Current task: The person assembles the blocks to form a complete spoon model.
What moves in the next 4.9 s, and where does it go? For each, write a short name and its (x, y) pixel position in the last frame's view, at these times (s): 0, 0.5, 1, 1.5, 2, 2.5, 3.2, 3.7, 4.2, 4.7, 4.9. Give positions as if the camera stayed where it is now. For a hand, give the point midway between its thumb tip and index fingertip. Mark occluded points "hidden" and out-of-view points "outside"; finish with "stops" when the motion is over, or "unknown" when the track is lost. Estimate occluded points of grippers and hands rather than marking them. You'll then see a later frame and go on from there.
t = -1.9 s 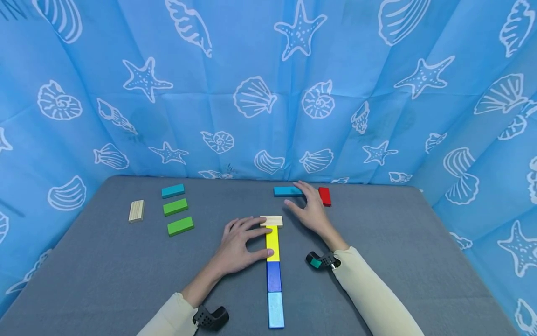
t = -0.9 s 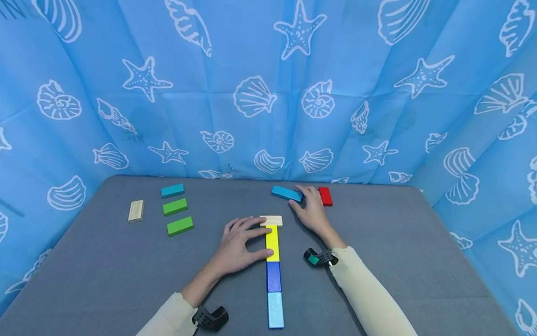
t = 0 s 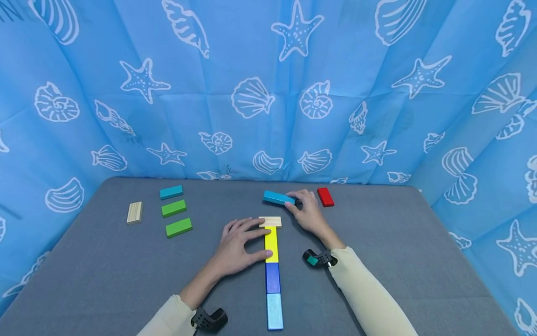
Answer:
long cyan block: (279, 199) (271, 209) stops
right hand: (291, 200) (283, 209) (282, 210) (282, 211) (281, 211) (282, 210) (305, 191) (327, 189) (329, 194) stops

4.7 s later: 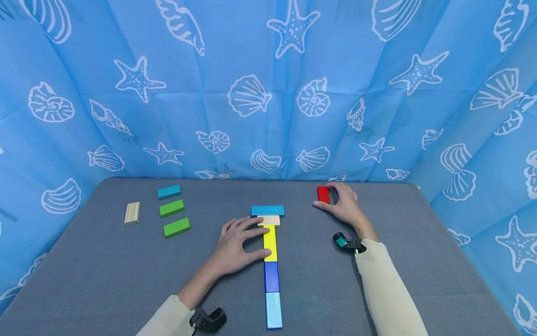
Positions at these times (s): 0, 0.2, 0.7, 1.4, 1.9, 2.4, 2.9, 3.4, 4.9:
red block: (323, 194) (323, 195) (323, 196) (319, 194) (301, 194) (286, 194) stops
right hand: (326, 194) (326, 194) (328, 195) (324, 194) (307, 193) (291, 193) (288, 195) stops

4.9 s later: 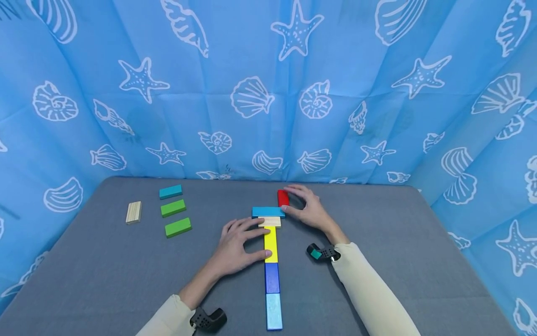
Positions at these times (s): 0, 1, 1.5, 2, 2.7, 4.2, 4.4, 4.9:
left hand: (276, 241) (276, 242) (271, 233) (215, 199) (146, 201) (142, 212) stops

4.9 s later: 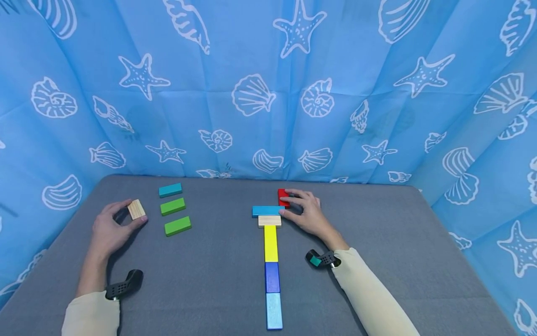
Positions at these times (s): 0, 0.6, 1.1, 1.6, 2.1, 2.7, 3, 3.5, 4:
plain wooden block: (137, 210) (158, 195) (189, 195) (220, 198) (246, 194) (252, 196) stops
left hand: (142, 209) (164, 194) (196, 195) (228, 198) (253, 193) (259, 196) stops

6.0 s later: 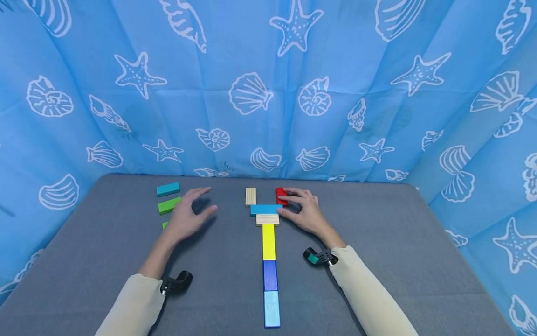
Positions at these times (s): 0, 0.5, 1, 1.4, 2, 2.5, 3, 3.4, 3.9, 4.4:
green block: (165, 225) (165, 225) (165, 225) (176, 224) (175, 224) (181, 220) (197, 218) (222, 206) (250, 194) (264, 197)
left hand: (218, 197) (193, 213) (186, 221) (182, 225) (177, 226) (182, 222) (199, 220) (224, 208) (252, 195) (265, 195)

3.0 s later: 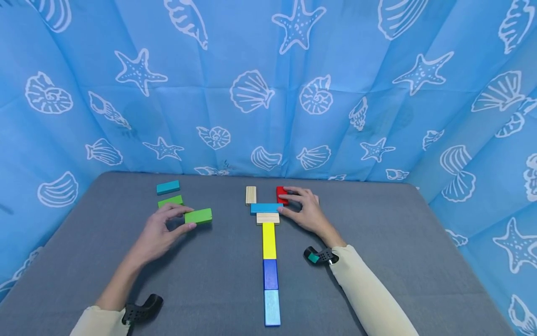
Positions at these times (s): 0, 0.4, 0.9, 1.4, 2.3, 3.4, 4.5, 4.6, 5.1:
green block: (198, 217) (222, 204) (251, 192) (264, 195) stops
left hand: (200, 219) (224, 207) (252, 194) (266, 194) (270, 196) (271, 198) (225, 192) (220, 193) (203, 192)

